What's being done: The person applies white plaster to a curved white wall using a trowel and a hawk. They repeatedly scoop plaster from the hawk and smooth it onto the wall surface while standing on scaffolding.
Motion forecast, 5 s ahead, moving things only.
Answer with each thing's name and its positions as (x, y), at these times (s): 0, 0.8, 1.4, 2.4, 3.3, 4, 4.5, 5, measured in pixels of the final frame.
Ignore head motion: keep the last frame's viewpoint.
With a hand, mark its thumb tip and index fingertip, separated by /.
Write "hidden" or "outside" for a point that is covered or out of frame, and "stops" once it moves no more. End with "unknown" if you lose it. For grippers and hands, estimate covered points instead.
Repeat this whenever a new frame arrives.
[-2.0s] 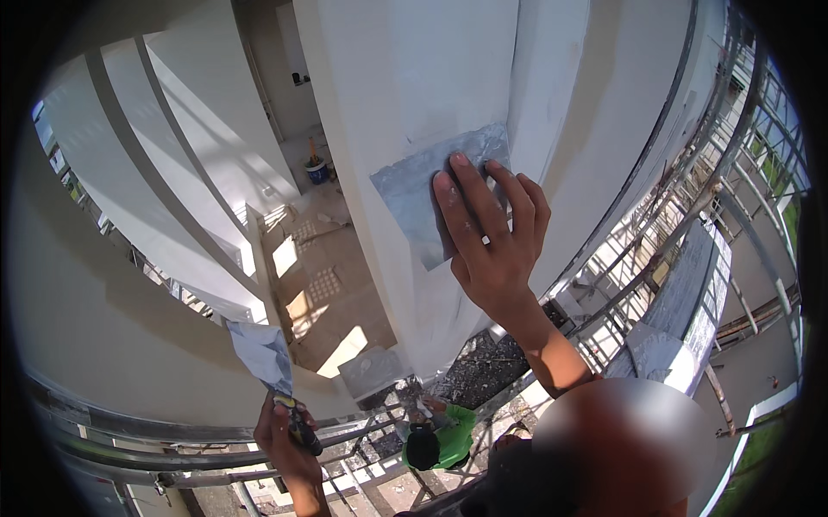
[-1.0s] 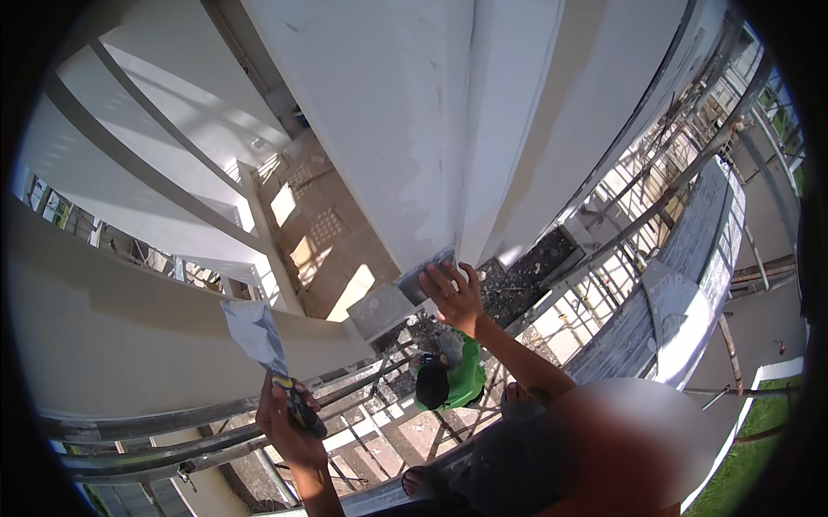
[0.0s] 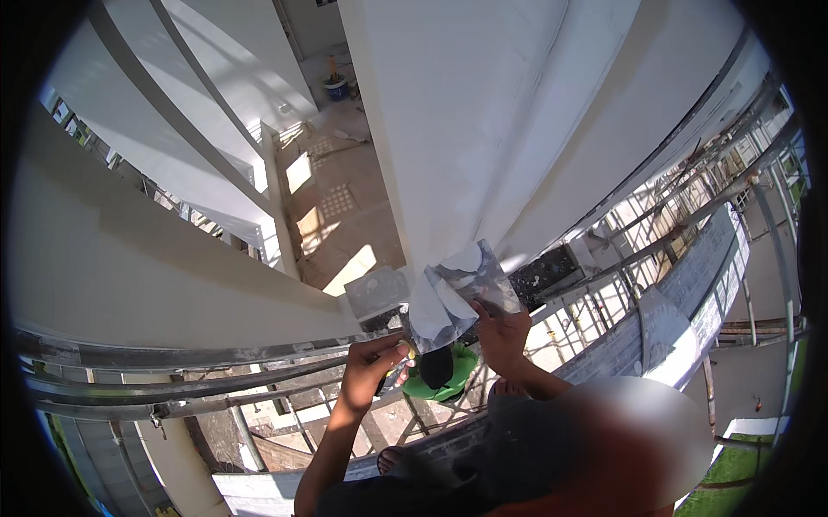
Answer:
flat rectangular metal scraper: (480, 283) (434, 345) (495, 265) (536, 48) (559, 121) (482, 208) (467, 263) outside
putty knife with black and yellow handle: (424, 330) (346, 363) (314, 317) (358, 316) (361, 315) (360, 320) (354, 314) (341, 320)
left hand: (404, 350)/(413, 346) (330, 383)/(328, 355) (290, 350)/(281, 321) (338, 349)/(335, 327) (342, 348)/(339, 327) (339, 347)/(338, 328) (338, 346)/(336, 326) (323, 346)/(326, 327)
right hand: (469, 308)/(472, 286) (461, 369)/(432, 367) (504, 288)/(503, 263) (556, 87)/(524, 21) (560, 158)/(551, 105) (475, 216)/(465, 202) (474, 275)/(463, 257) (566, 40)/outside

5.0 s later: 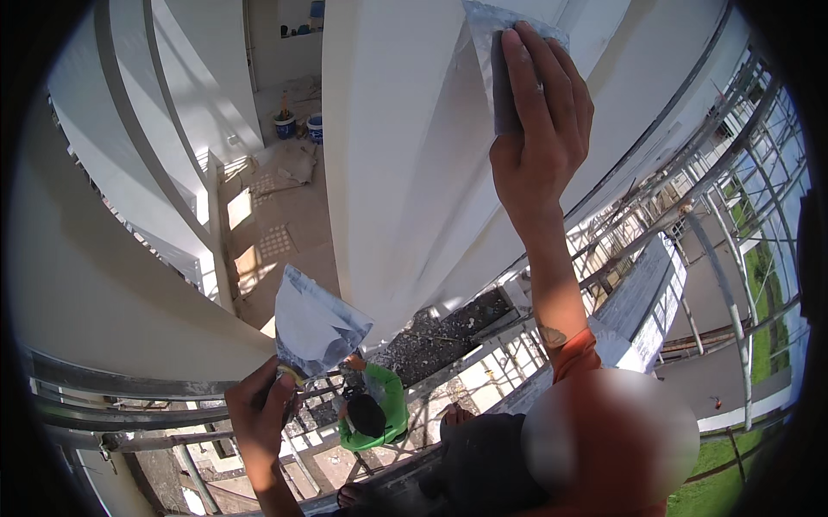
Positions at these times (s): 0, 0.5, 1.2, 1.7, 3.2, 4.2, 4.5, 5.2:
flat rectangular metal scraper: (512, 62) (402, 283) (445, 291) (407, 320) (523, 176) (516, 78) (498, 71) (497, 63)
putty knife with black and yellow handle: (303, 349) (313, 348) (362, 349) (337, 389) (323, 382) (316, 367) stops
left hand: (287, 374)/(287, 357) (298, 372)/(296, 358) (340, 370)/(351, 367) (316, 406)/(316, 388) (305, 410)/(309, 397) (306, 394)/(308, 383) (303, 399)/(303, 387) (297, 397)/(305, 386)
right hand: (523, 103)/(506, 49) (398, 293)/(391, 281) (442, 316)/(433, 300) (424, 346)/(400, 336) (522, 197)/(516, 166) (550, 131)/(534, 72) (515, 114)/(494, 59) (507, 113)/(495, 56)

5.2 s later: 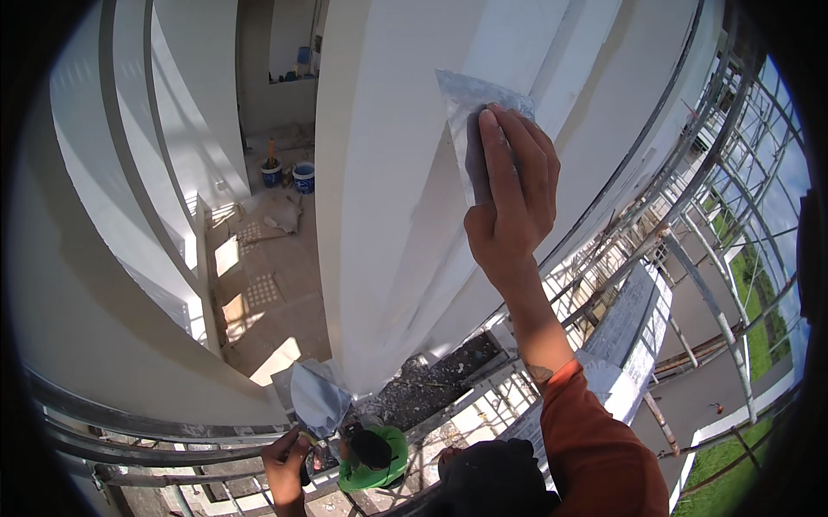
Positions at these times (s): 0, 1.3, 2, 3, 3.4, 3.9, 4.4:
flat rectangular metal scraper: (481, 132) (403, 320) (442, 311) (481, 156) (423, 250) (391, 346) (393, 394)
putty knife with black and yellow handle: (314, 416) (306, 424) (303, 419) (299, 420) (296, 422) (295, 421) (343, 421)
left hand: (299, 439)/(306, 429) (297, 442)/(300, 432) (296, 440)/(298, 429) (294, 439)/(297, 429) (291, 441)/(293, 430) (290, 442)/(293, 432) (328, 441)/(344, 452)
right hand: (491, 175)/(480, 127) (401, 328)/(393, 314) (434, 319)/(437, 307) (486, 172)/(500, 145) (422, 264)/(420, 245) (397, 362)/(386, 346) (392, 407)/(385, 380)

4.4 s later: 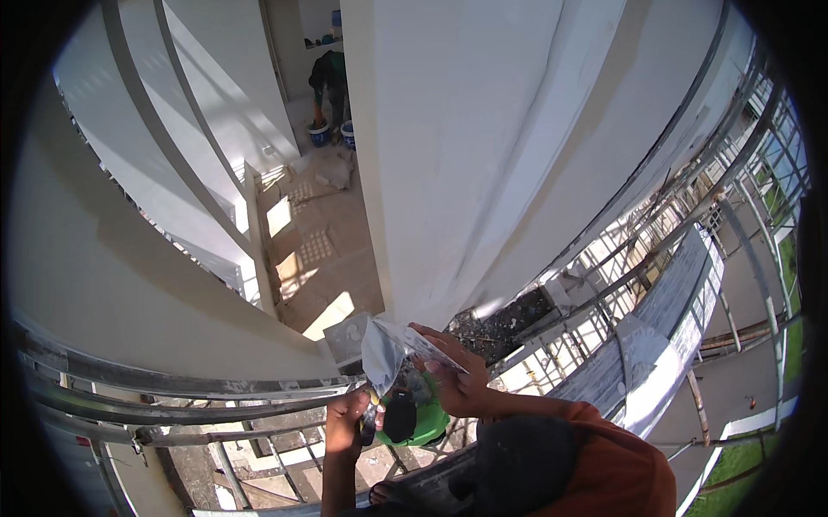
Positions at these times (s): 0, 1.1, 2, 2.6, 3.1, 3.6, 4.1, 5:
flat rectangular metal scraper: (427, 349) (568, 5) (483, 124) (450, 213) (436, 252) (423, 293) (391, 371) (404, 382)
putty knife with black and yellow handle: (379, 375) (346, 387) (346, 389) (338, 393) (328, 393) (330, 389) (369, 385) (302, 324)
left hand: (362, 395)/(377, 407) (332, 418)/(345, 405) (330, 419)/(342, 405) (318, 423)/(332, 406) (313, 424)/(321, 407) (319, 414)/(335, 415) (353, 402)/(369, 412) (296, 348)/(303, 339)
right hand: (426, 362)/(418, 333) outside/(606, 2) (497, 81)/(537, 108) (458, 194)/(476, 218) (439, 244)/(454, 258) (421, 286)/(434, 293) (392, 376)/(382, 358) (413, 382)/(409, 383)

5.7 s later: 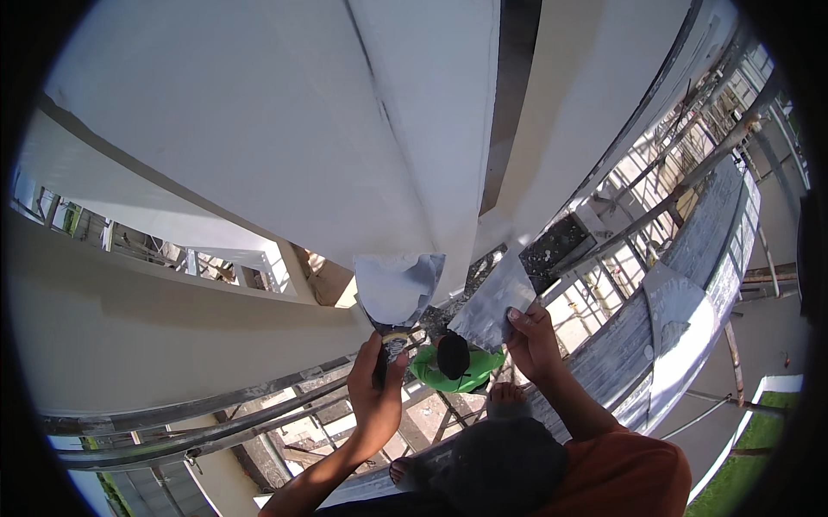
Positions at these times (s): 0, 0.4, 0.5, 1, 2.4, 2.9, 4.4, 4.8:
flat rectangular metal scraper: (494, 305) (456, 315) (454, 316) (504, 335) (534, 333) (506, 290) (515, 314) (514, 319)
putty knife with black and yellow handle: (393, 313) (421, 331) (417, 344) (437, 346) (441, 325) (461, 351) (494, 309) (507, 309)
left hand: (403, 360)/(383, 335) (425, 367)/(415, 346) (424, 367)/(423, 345) (417, 371)/(420, 355) (419, 350)/(435, 359) (436, 372)/(444, 357) (474, 342)/(478, 328) (480, 343)/(487, 330)
right hand: (511, 312)/(506, 305) (467, 333)/(460, 322) (464, 327)/(461, 323) (516, 341)/(510, 329) (535, 341)/(535, 333) (507, 310)/(506, 294) (510, 301)/(508, 306) (523, 308)/(511, 306)

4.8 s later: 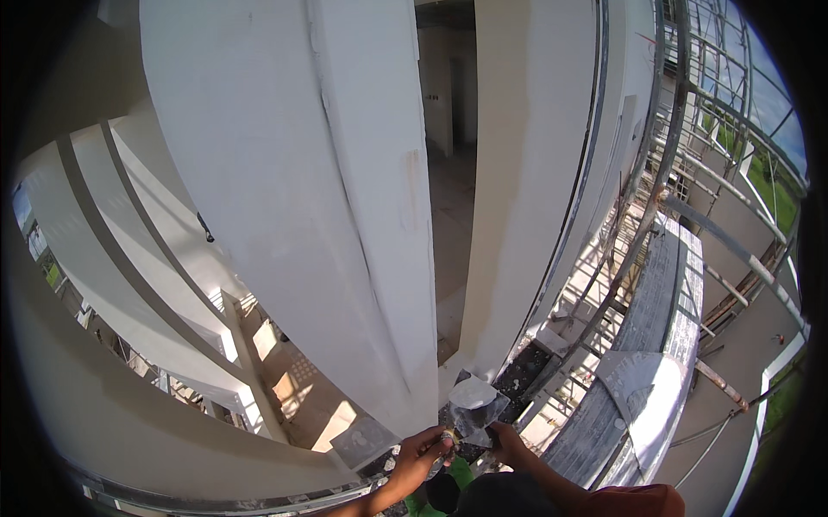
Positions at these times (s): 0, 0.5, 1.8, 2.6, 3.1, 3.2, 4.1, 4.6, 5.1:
flat rectangular metal scraper: (481, 433) (474, 412) (506, 394) (460, 428) (496, 407) (497, 404) (473, 244) (452, 264) (481, 384)
putty knife with black and yellow handle: (466, 416) (445, 434) (427, 436) (401, 449) (399, 447) (407, 449) (424, 465) (430, 464) (425, 450)
left hand: (449, 442)/(454, 435) (429, 455)/(430, 441) (410, 456)/(402, 444) (380, 463)/(380, 443) (377, 456)/(373, 444) (386, 460)/(382, 450) (406, 479)/(407, 468) (411, 477)/(410, 467) (410, 463)/(407, 453)
right hand: (487, 423)/(477, 424) (473, 417)/(465, 412) (509, 406)/(508, 399) (472, 440)/(458, 437) (504, 417)/(502, 410) (508, 413)/(508, 402) (470, 283)/(459, 283) (457, 287)/(443, 289) (492, 404)/(474, 404)

